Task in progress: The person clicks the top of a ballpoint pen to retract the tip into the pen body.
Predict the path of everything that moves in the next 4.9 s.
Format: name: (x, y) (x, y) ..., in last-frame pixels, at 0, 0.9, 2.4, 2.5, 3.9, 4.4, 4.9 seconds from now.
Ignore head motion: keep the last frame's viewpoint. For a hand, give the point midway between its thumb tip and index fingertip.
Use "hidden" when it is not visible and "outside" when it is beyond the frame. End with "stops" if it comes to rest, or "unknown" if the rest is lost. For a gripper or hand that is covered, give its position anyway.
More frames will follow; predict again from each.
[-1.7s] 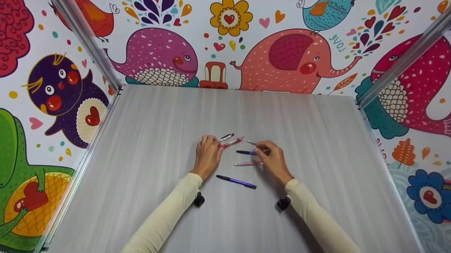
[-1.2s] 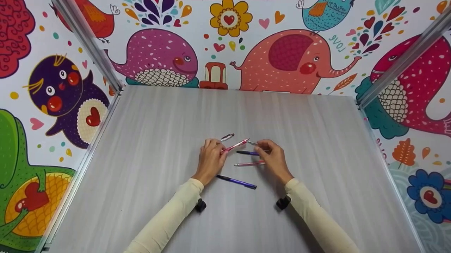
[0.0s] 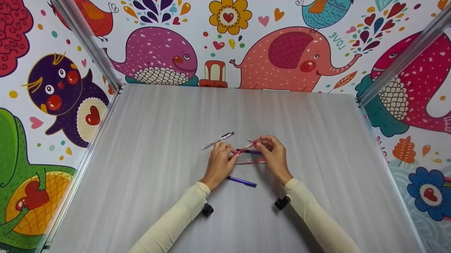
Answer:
red and clear ballpoint pen: (243, 150) (249, 151) (254, 158) (254, 158) (250, 153) (244, 155) (237, 157)
left hand: (237, 158) (245, 160) (255, 167) (255, 168) (246, 166) (240, 165) (230, 165)

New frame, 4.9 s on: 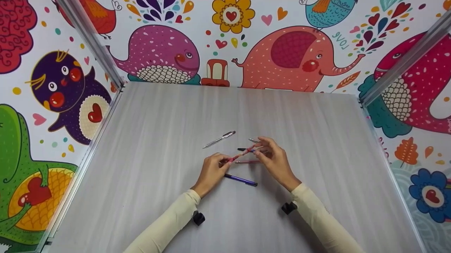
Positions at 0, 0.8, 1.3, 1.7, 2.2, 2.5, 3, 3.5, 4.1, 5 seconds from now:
red and clear ballpoint pen: (238, 156) (222, 156) (220, 156) (218, 152) (215, 150) stops
clear ballpoint pen with dark grip: (219, 139) (219, 139) (219, 139) (219, 139) (219, 139) (219, 139) (219, 139) (220, 139) (234, 141) (248, 147)
left hand: (231, 164) (217, 163) (214, 163) (213, 159) (212, 149) (213, 147) (214, 146) (213, 145) (227, 149) (242, 155)
right hand: (255, 149) (257, 151) (256, 150) (254, 148) (251, 146) (250, 145) (251, 147) (253, 147) (258, 144) (263, 144)

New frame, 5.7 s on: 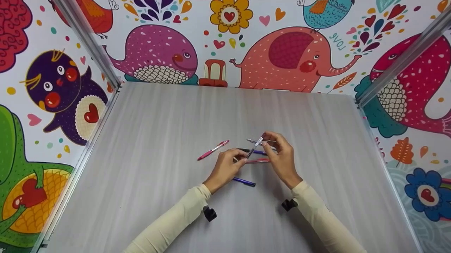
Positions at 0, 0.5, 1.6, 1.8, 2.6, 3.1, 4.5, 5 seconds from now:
clear ballpoint pen with dark grip: (253, 150) (255, 151) (254, 154) (254, 154) (256, 153) (255, 155) (250, 164) (244, 155)
left hand: (248, 161) (252, 164) (255, 169) (255, 169) (254, 169) (251, 169) (243, 168) (237, 159)
right hand: (263, 142) (261, 141) (254, 147) (254, 147) (256, 148) (261, 148) (267, 170) (260, 160)

